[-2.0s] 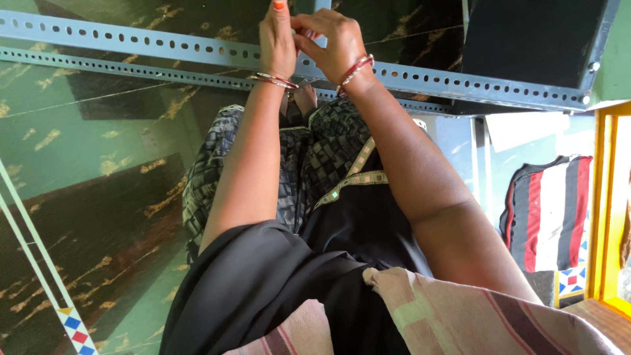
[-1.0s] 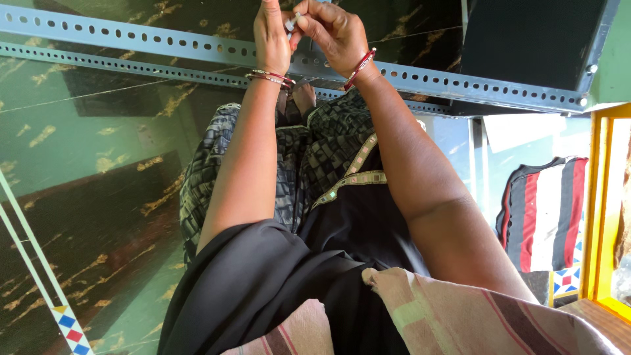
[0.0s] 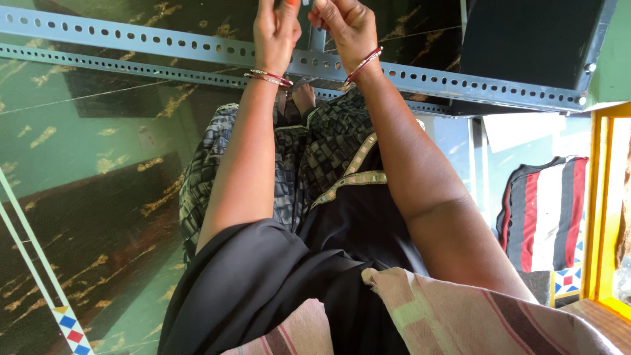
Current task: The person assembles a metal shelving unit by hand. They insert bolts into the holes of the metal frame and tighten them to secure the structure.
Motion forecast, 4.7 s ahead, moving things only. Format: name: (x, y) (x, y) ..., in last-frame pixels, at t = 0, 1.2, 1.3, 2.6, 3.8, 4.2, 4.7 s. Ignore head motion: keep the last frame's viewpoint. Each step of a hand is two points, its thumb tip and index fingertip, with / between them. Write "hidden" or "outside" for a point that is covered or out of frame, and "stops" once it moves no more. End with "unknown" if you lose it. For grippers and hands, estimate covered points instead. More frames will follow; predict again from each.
small silver nut: hidden (305, 14) (304, 14) (305, 3) hidden hidden (293, 4)
left hand: (291, 1)/(289, 3) outside/(304, 22) (297, 1)/(304, 22) (310, 11)/outside outside/(290, 17) (295, 4)/outside (286, 1)/outside
right hand: (322, 4)/(313, 9) (313, 12)/(305, 9) (313, 11)/(305, 8) (324, 2)/(310, 11) (303, 13)/(301, 15) (309, 8)/(304, 10) (306, 6)/(303, 9)

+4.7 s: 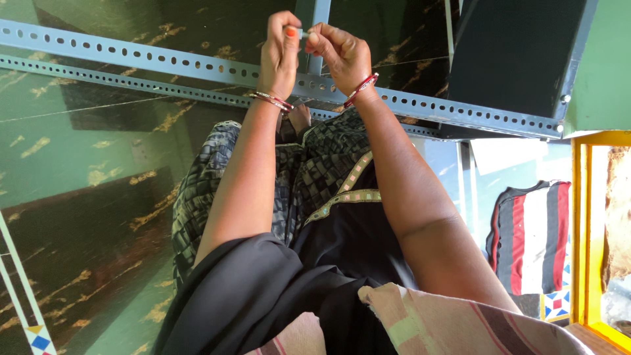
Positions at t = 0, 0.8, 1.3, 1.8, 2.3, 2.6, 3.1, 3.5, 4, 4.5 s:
small silver bolt: (305, 35) (317, 78) (324, 69) (331, 61) stops
small silver nut: (299, 34) (286, 33) (288, 32) (284, 40) (318, 88) (299, 78) (290, 73) stops
left hand: (293, 31)/(296, 29) (275, 19)/(289, 37) (278, 21)/(291, 35) (272, 26)/(287, 41) (309, 72)/(319, 91) (291, 65)/(297, 85) (282, 63)/(288, 78) stops
right hand: (311, 37)/(307, 38) (320, 82)/(320, 69) (311, 88)/(314, 84) (349, 89)/(346, 68) (491, 112)/(494, 101) (551, 149)/(570, 121) (540, 155)/(572, 117) (538, 156)/(564, 117) (530, 149)/(551, 114) (525, 148)/(544, 111)

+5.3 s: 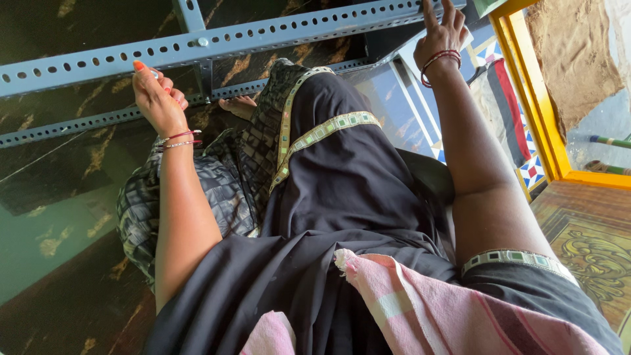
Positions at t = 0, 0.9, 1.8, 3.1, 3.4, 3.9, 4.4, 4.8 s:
small silver nut: (155, 74) (159, 75) (161, 75) (163, 76) stops
right hand: (428, 43)/outside (409, 51)/(412, 3) (404, 43)/(401, 4) (391, 49)/(382, 8) (385, 52)/(372, 11) (377, 56)/(371, 11) (373, 55)/(362, 12) (370, 54)/(352, 15)

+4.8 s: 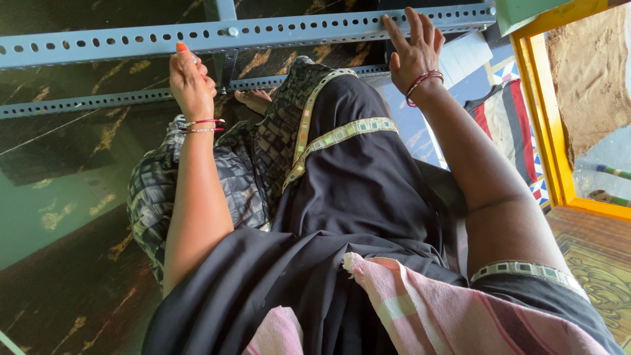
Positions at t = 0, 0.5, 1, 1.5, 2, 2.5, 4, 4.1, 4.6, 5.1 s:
left hand: (178, 47)/(194, 65) (179, 49)/(194, 68) (179, 49)/(194, 68) (180, 50)/(197, 68) (180, 49)/(196, 68) (181, 51)/(197, 68) (190, 53)/(203, 72) (190, 54)/(203, 72) (187, 52)/(201, 70) (186, 47)/(202, 65)
right hand: (398, 57)/(387, 17) (386, 65)/(382, 21) (386, 61)/(376, 21) (384, 61)/(366, 23) (373, 50)/(366, 24) (360, 24)/(370, 18) (338, 27)/(352, 17) (335, 26)/(352, 16) (332, 25)/(348, 14) (315, 24)/(336, 17)

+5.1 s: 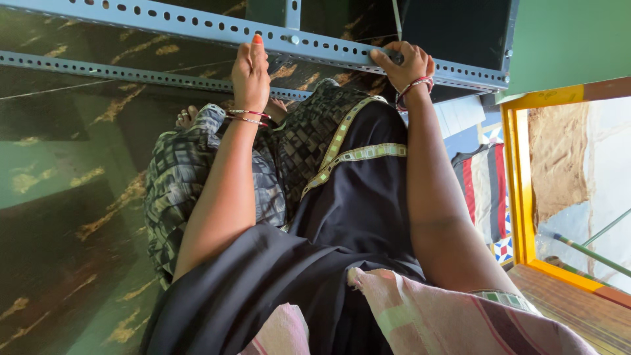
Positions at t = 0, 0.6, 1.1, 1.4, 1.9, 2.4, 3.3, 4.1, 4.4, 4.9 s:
right hand: (372, 55)/(388, 54) (372, 54)/(386, 53) (363, 55)/(378, 52) (364, 54)/(377, 51) (356, 56)/(371, 51) (358, 53)/(371, 48) (355, 53)/(369, 47) (348, 48)/(361, 41) (341, 50)/(356, 41) (339, 45)/(351, 40)

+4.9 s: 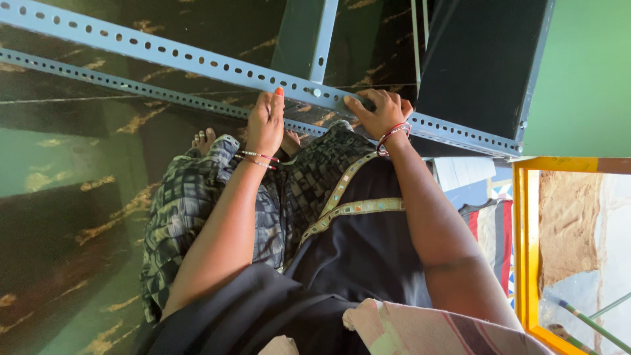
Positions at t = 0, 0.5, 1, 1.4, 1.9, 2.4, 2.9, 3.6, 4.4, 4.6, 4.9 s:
left hand: (280, 92)/(279, 107) (280, 92)/(279, 109) (280, 90)/(280, 107) (281, 90)/(280, 107) (282, 90)/(280, 108) (274, 90)/(277, 104) (268, 97)/(276, 106) (280, 99)/(286, 111) (260, 95)/(267, 113) (259, 101)/(267, 111) (259, 105)/(266, 106)
right hand: (345, 103)/(358, 98) (338, 100)/(352, 96) (336, 96)/(347, 94) (330, 96)/(341, 91) (321, 97)/(338, 92) (321, 98)/(340, 92) (338, 96)/(350, 94) (362, 126)/(378, 105) (343, 125)/(360, 107) (345, 124)/(361, 104) (352, 125)/(365, 94)

